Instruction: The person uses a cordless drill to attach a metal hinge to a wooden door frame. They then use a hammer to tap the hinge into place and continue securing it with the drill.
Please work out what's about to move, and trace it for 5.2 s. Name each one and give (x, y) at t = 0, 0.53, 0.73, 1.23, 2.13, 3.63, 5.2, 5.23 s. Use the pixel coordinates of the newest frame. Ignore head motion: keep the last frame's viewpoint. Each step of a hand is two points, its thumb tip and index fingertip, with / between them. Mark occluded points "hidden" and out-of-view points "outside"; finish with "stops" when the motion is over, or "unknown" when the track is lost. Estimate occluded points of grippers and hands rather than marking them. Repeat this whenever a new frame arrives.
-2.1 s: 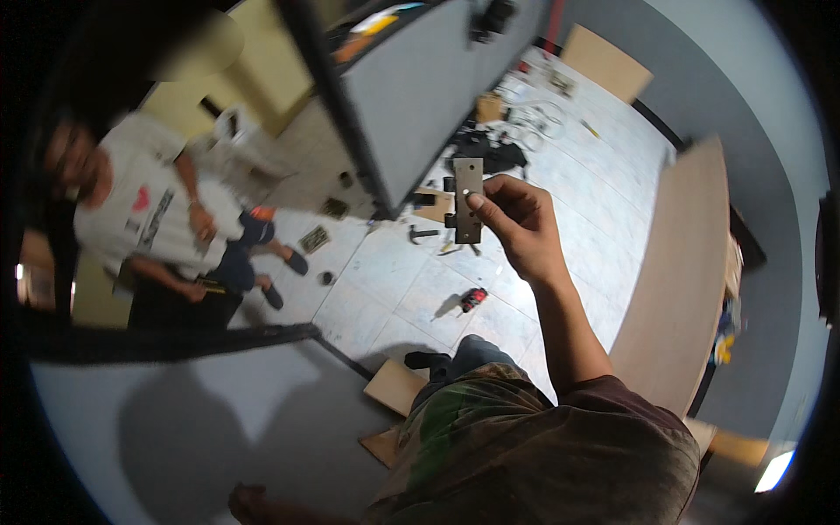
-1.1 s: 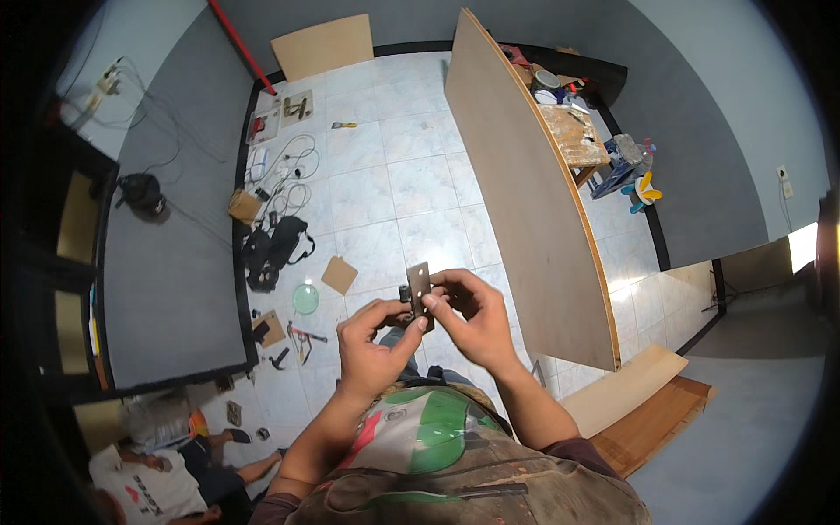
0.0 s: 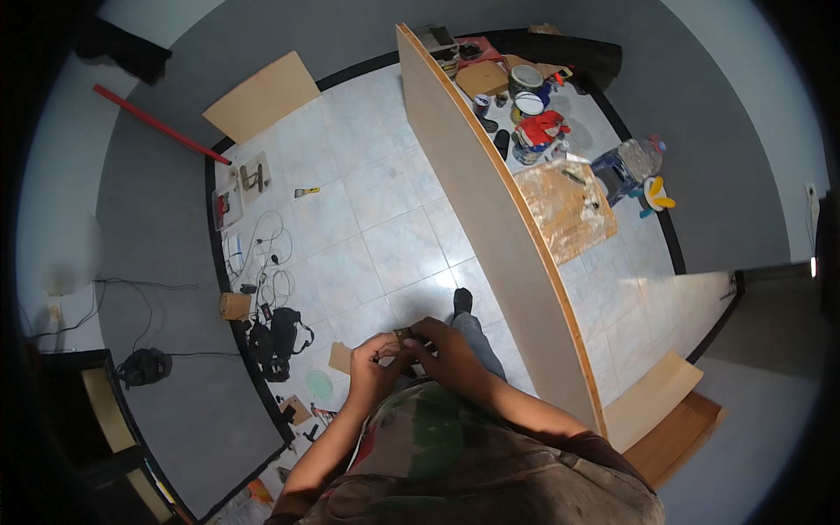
brass metal hinge leaf: (406, 339) (332, 304) (277, 376) (249, 459) (158, 402) (358, 393) (328, 467) (328, 465)
red and black cordless drill: (372, 453) (372, 453) (372, 453) (372, 453) (372, 453) (372, 453) (315, 406) (317, 409)
metal hinge pin: (378, 356) (359, 269) (314, 367) (288, 456) hidden hidden hidden hidden
left hand: (411, 354)/(408, 338) (338, 314)/(334, 307) (279, 383)/(280, 380) (250, 461)/(252, 458) (159, 401)/(161, 396) (356, 394)/(363, 393) (324, 461)/(330, 463) (325, 459)/(329, 462)
right hand: (409, 345)/(408, 335) (337, 299)/(325, 288) (297, 361)/(287, 346) (283, 455)/(276, 446) (148, 388)/(150, 383) (354, 419)/(348, 421) (326, 405)/(322, 404) (328, 408)/(324, 407)

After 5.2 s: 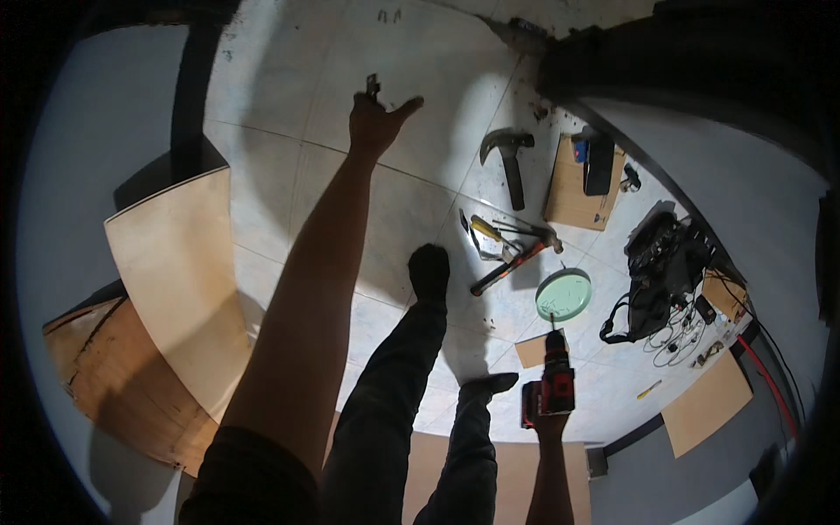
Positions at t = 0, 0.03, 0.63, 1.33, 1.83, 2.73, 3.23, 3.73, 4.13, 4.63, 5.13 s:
brass metal hinge leaf: (373, 88) (381, 89) (415, 131) hidden hidden hidden hidden outside outside outside outside
red and black cordless drill: (554, 381) (546, 383) (525, 399) outside hidden hidden outside outside outside outside outside
small screw: (416, 107) (416, 107) (389, 112) outside hidden hidden hidden outside outside outside outside
left hand: (402, 100)/(382, 100) (406, 105)/(387, 99) (424, 140)/(412, 135) unknown
right hand: (531, 392)/(540, 382) (524, 393)/(533, 382) (500, 409)/(508, 397) outside outside unknown

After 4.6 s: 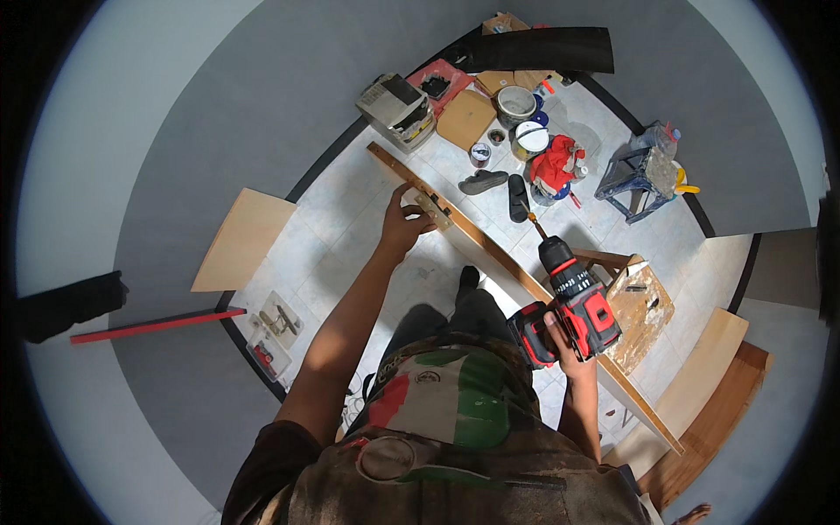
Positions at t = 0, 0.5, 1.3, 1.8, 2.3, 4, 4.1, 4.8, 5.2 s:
red and black cordless drill: (575, 304) (565, 241) (542, 228) (534, 235) (518, 230) (450, 214) (451, 215) (445, 210) (436, 197)
small screw: (525, 206) (509, 160) (480, 155) (477, 165) (463, 168) hidden hidden hidden hidden
left hand: (430, 216)/(419, 194) (432, 205)/(422, 187) (434, 208)/(409, 183) (427, 214)/(432, 194) (428, 215)/(424, 187) (422, 195)/(427, 191) stops
right hand: (543, 321)/(550, 314) (533, 260)/(538, 255) (512, 245)/(518, 239) (508, 254)/(511, 245) (494, 251)/(497, 238) (446, 231)/(452, 218) (446, 230)/(451, 218) (439, 225)/(448, 215) (434, 209)/(438, 204)

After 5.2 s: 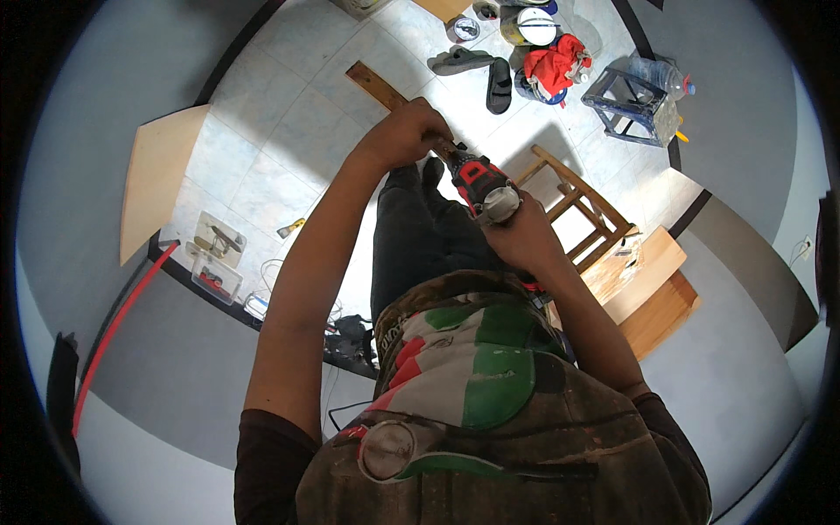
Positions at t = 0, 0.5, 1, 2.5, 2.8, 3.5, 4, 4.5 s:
brass metal hinge leaf: (444, 148) (448, 152) (457, 153) stops
right hand: (485, 215)/(484, 194) (489, 220)/(489, 192) (485, 220)/(483, 182) (483, 229)/(492, 187) (479, 220)/(493, 179) stops

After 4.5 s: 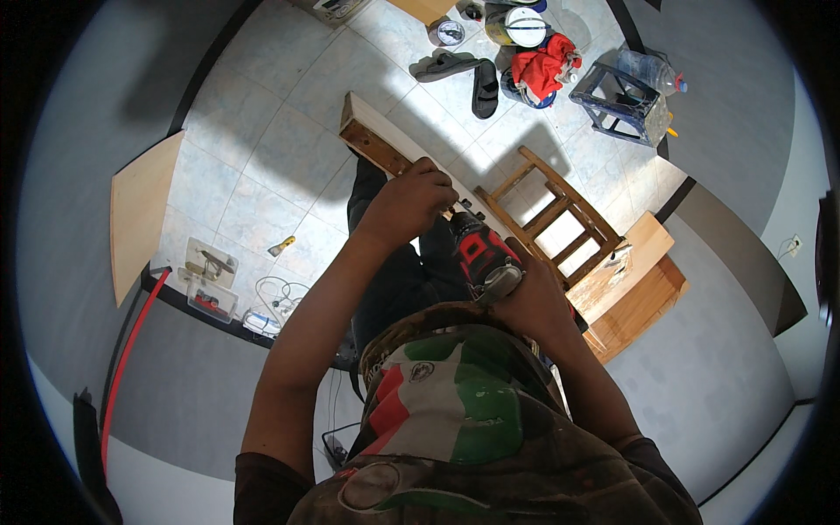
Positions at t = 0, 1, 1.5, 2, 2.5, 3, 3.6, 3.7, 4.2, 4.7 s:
red and black cordless drill: (486, 259) (485, 262) (485, 261) (482, 260) (480, 259) (481, 261) (482, 260) (484, 260) (479, 266) (501, 253)
right hand: (480, 289)/(498, 248) (485, 292)/(497, 247) (481, 290)/(493, 253) (473, 296)/(496, 246) (476, 291)/(493, 248) (484, 290)/(497, 244) (477, 290)/(494, 248) (479, 289)/(493, 244) (479, 296)/(491, 248) (502, 282)/(507, 245)

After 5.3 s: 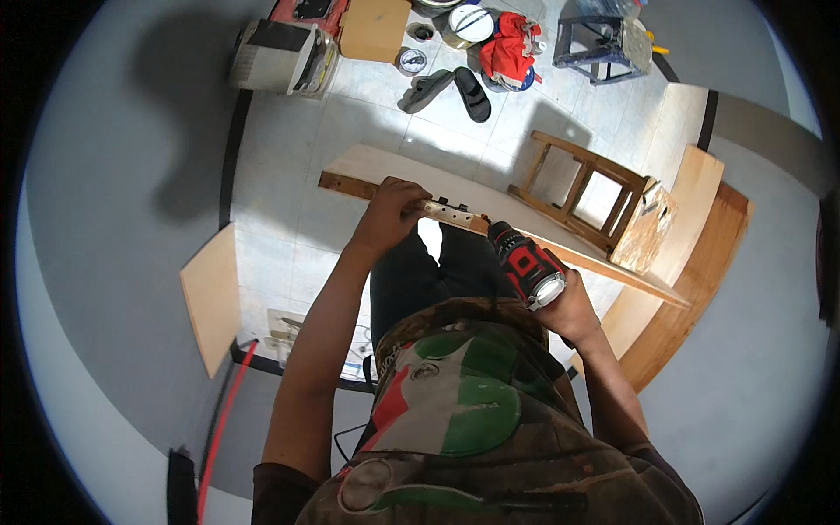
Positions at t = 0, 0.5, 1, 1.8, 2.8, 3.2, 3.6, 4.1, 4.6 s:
brass metal hinge leaf: (448, 211) (441, 210) (434, 205) (436, 207) (442, 211) (442, 216) (438, 214) (433, 216) (430, 216)
red and black cordless drill: (528, 266) (514, 282) (516, 286) (472, 277) (388, 278) (369, 250) (336, 233) (274, 231) (269, 224)
left hand: (422, 213)/(428, 198) (414, 205)/(422, 192) (408, 203)/(415, 191) (403, 215)/(420, 194) (400, 212)/(430, 192) (388, 216)/(454, 195) (395, 217)/(448, 199) (388, 214)/(440, 199) (385, 211)/(436, 199)
right hand: (518, 300)/(526, 260) (510, 311)/(520, 275) (518, 316)/(524, 289) (485, 306)/(491, 271) (356, 285)/(372, 281) (339, 236)/(363, 246) (312, 204)/(340, 225) (253, 185)/(266, 213) (273, 188)/(261, 200)

